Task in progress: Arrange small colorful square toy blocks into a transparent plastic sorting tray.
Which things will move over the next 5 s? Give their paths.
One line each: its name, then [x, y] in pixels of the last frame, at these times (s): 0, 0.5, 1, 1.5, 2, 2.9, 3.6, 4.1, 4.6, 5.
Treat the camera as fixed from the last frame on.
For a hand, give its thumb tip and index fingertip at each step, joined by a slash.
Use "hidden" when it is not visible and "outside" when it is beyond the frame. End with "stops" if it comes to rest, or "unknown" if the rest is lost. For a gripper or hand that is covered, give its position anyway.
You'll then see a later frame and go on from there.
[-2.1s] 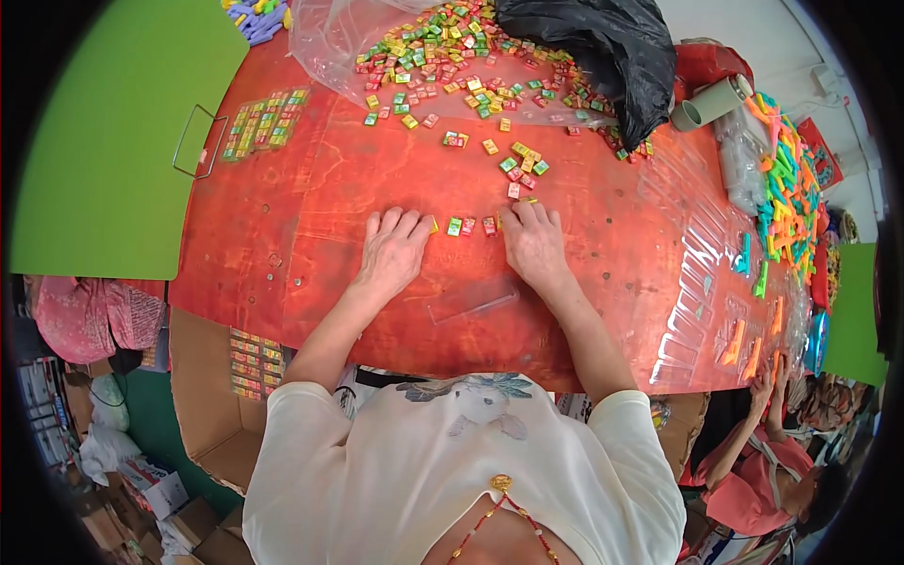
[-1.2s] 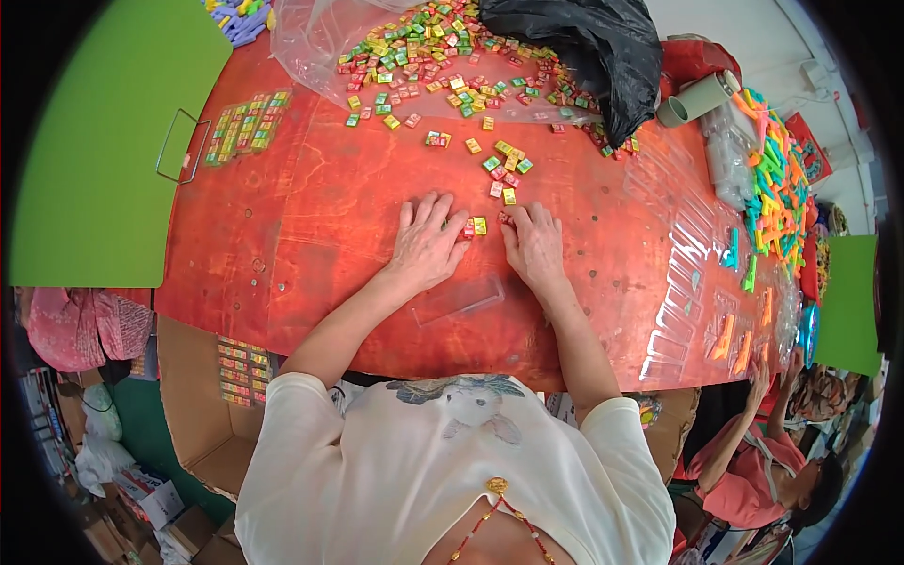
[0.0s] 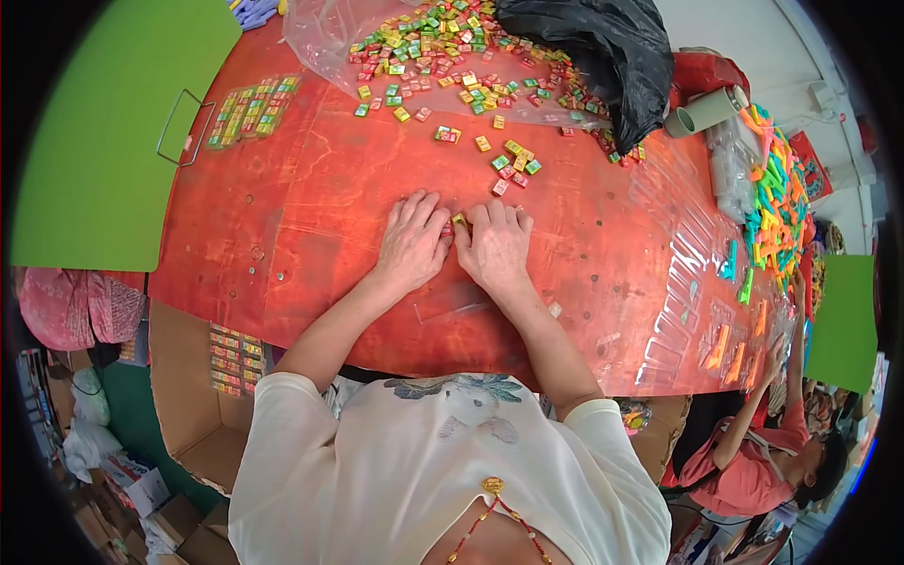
clear plastic tray: [452, 301] [452, 301] [452, 301] [452, 301] [452, 301] [465, 297] [430, 248] [442, 248] [335, 152] [307, 133]
row of colorful square blocks: [455, 226] [470, 223] [469, 223] [455, 224] [456, 222] [462, 293] [430, 248] [447, 248] [344, 148] [314, 129]
left hand: [444, 237]/[444, 210] [457, 238]/[456, 207] [454, 241]/[456, 201] [410, 255]/[413, 205] [441, 235]/[443, 211] [455, 320]/[444, 269] [418, 267]/[399, 210] [442, 267]/[456, 229] [343, 165]/[339, 141] [314, 142]/[316, 120]
right hand: [464, 223]/[473, 217] [493, 232]/[496, 212] [511, 213]/[507, 201] [526, 229]/[527, 206] [474, 231]/[469, 210] [491, 299]/[487, 280] [464, 269]/[457, 240] [522, 223]/[524, 199] [530, 229]/[530, 209] [529, 227]/[529, 209]

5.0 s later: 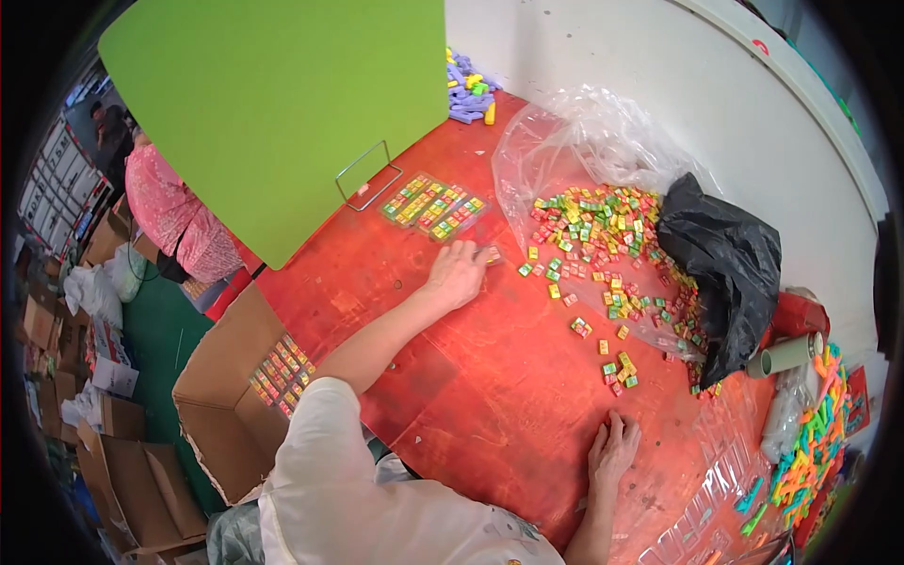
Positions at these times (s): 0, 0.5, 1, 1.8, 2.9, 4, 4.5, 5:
clear plastic tray: [476, 258] [480, 236] stops
row of colorful square blocks: [483, 258] [475, 240] [484, 235] stops
left hand: [478, 269]/[487, 251] [513, 243]/[513, 225] [604, 325]/[611, 291] [540, 376]/[540, 354] [551, 358]/[555, 342] [554, 377]/[560, 355] [576, 364]/[588, 348] [572, 353]/[575, 340]
right hand: [605, 428]/[613, 414] [614, 427]/[621, 413] [605, 426]/[612, 413] [576, 390]/[587, 381] [577, 391]/[578, 372] [574, 393]/[575, 374] [580, 412]/[586, 392] [571, 403]/[585, 385]

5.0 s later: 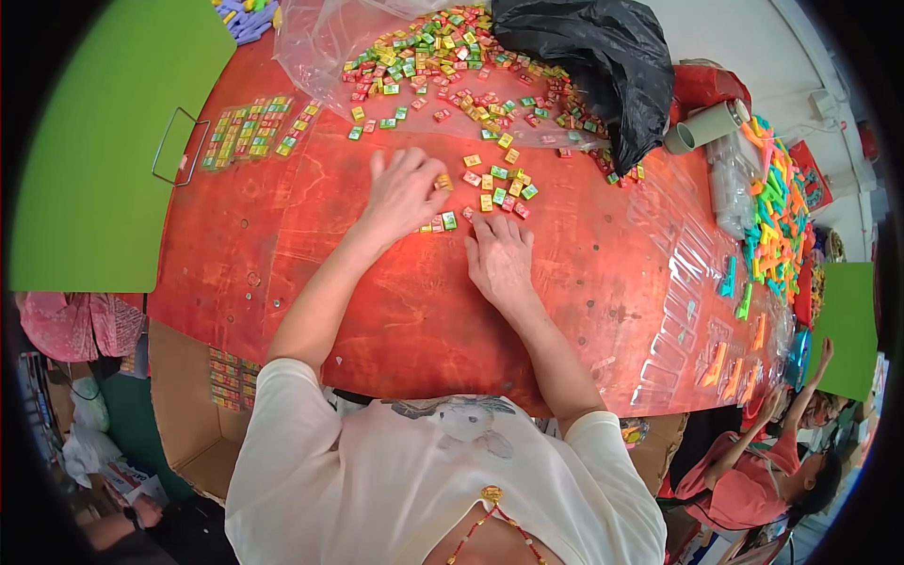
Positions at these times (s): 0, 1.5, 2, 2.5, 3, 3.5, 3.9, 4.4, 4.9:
clear plastic tray: hidden hidden hidden [636, 210] [636, 248] [498, 314] [446, 295] stops
clear plastic tray: hidden hidden hidden hidden [610, 268] [489, 341] [437, 331] stops
clear plastic tray: hidden hidden hidden hidden [596, 286] [490, 374] [451, 354] stops
left hand: [443, 191]/[439, 176] [411, 249]/[406, 209] [404, 241]/[397, 201] [398, 241]/[394, 205] [405, 235]/[401, 203] [398, 229]/[399, 199] [411, 237]/[411, 201] [424, 232]/[424, 214] [425, 244]/[426, 224]
right hand: [472, 242]/[477, 216] [540, 243]/[549, 217] [634, 211]/[659, 194] [628, 199]/[647, 186] [603, 254]/[636, 248] [470, 336]/[492, 292] [452, 264]/[463, 223] [460, 226]/[455, 211] [457, 242]/[457, 223]

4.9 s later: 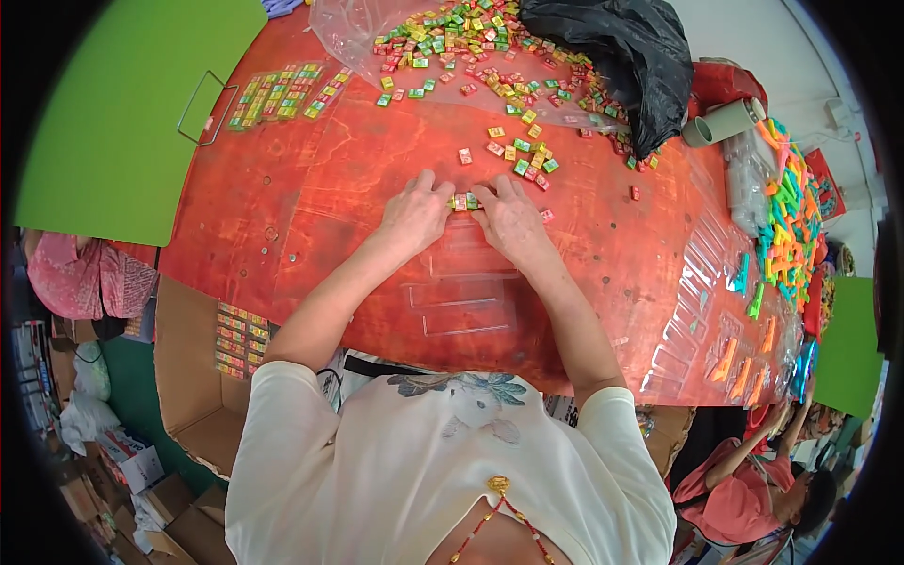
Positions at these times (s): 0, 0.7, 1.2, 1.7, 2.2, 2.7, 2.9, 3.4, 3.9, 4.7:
clear plastic tray: [465, 258] [465, 258] [471, 228] [458, 221] [453, 216] [470, 223] [465, 217] [451, 204] [369, 119] [331, 90]
clear plastic tray: [452, 291] [452, 291] [452, 291] [452, 291] [452, 291] [452, 291] [452, 291] [462, 276] [462, 260] [495, 217]
row of colorful square blocks: [460, 202] [467, 229] [471, 226] [459, 221] [454, 215] [470, 223] [469, 216] [457, 203] [376, 114] [329, 90]
left hand: [445, 210]/[447, 191] [453, 243]/[456, 214] [461, 231]/[461, 197] [451, 226]/[451, 188] [454, 229]/[446, 188] [464, 242]/[461, 202] [460, 228]/[463, 197] [451, 222]/[464, 181] [376, 146]/[374, 114] [439, 288]/[441, 229]
right hand: [476, 211]/[478, 192] [490, 242]/[491, 212] [496, 233]/[492, 210] [491, 221]/[490, 215] [479, 213]/[487, 207] [500, 210]/[501, 207] [506, 214]/[507, 211] [464, 280]/[463, 266] [471, 274]/[469, 260] [521, 262]/[517, 246]

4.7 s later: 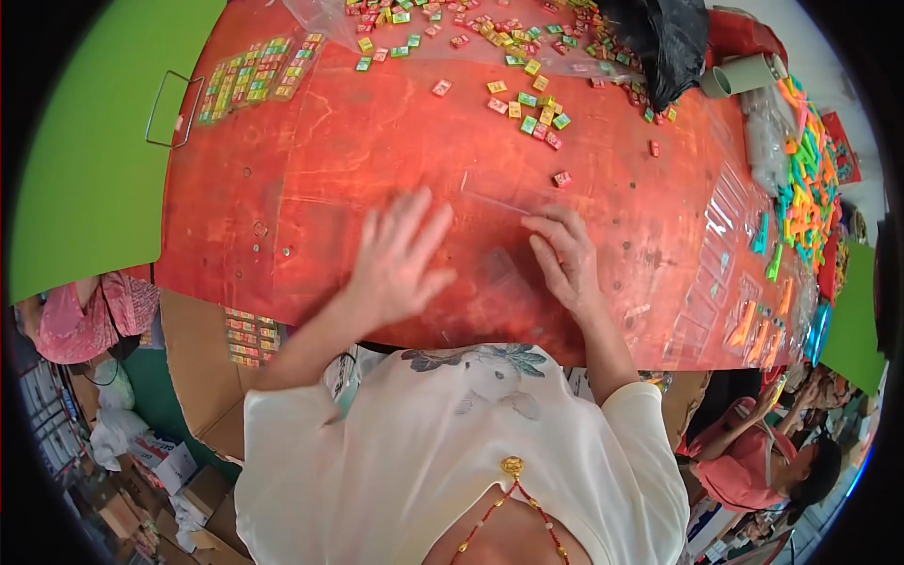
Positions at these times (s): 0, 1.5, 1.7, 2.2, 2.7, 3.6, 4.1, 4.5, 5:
clear plastic tray: [503, 195] [495, 235] stops
left hand: [446, 273]/[442, 209] [430, 167]/[433, 134] [435, 165]/[430, 150] [441, 133]/[451, 111] [428, 178]/[426, 146] [405, 160]/[402, 145] [422, 181]/[421, 142] [402, 175]/[402, 137] [440, 178]/[444, 151]
right hand: [534, 238]/[528, 222] [497, 194]/[494, 183] [481, 186]/[479, 174] [474, 148]/[473, 136] [492, 171]/[492, 150] [491, 170]/[501, 162] [509, 164]/[512, 145] [501, 177]/[503, 152] [479, 175]/[481, 151]

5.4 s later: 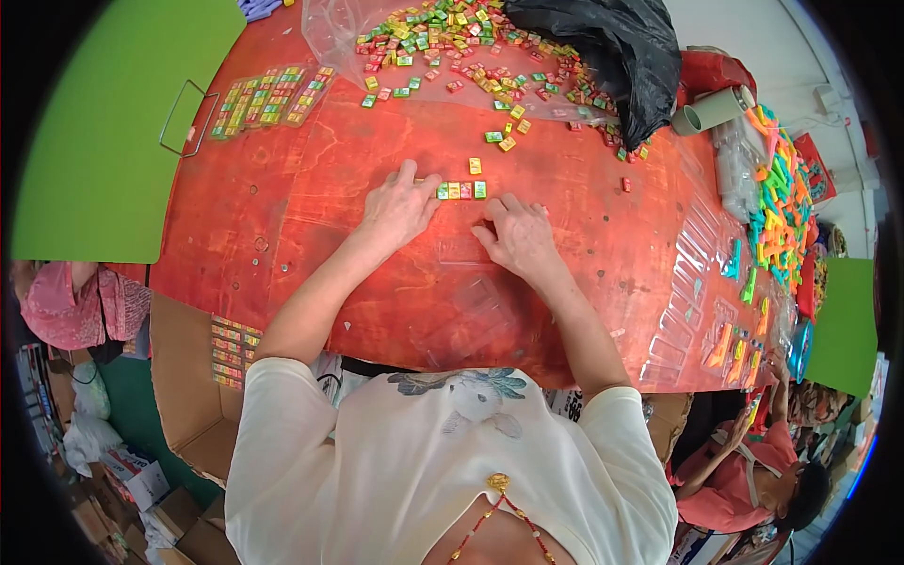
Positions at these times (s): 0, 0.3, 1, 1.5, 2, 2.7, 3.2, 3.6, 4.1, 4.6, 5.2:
clear plastic tray: [477, 251] [477, 251] [477, 251] [477, 251] [477, 251] [477, 251] [497, 255] [496, 255] [480, 254] [476, 243] [319, 103]
row of colorful square blocks: [448, 191] [448, 191] [448, 190] [446, 190] [448, 190] [491, 251] [490, 252] [489, 253] [470, 250] [492, 239] [329, 102]
left hand: [433, 204]/[434, 186] [433, 203]/[436, 183] [434, 201]/[437, 181] [435, 200]/[436, 181] [436, 200]/[438, 181] [473, 261]/[480, 234] [469, 282]/[474, 229] [466, 277]/[470, 222] [407, 209]/[429, 183] [475, 252]/[488, 226] [337, 114]/[334, 97]
right hand: [481, 228]/[495, 217] [504, 191]/[514, 183] [472, 200]/[477, 182] [462, 197]/[474, 179] [471, 199]/[473, 181] [514, 264]/[520, 239] [523, 262]/[522, 247] [525, 259]/[524, 245] [496, 264]/[488, 245] [507, 239]/[503, 220] [516, 236]/[512, 220]

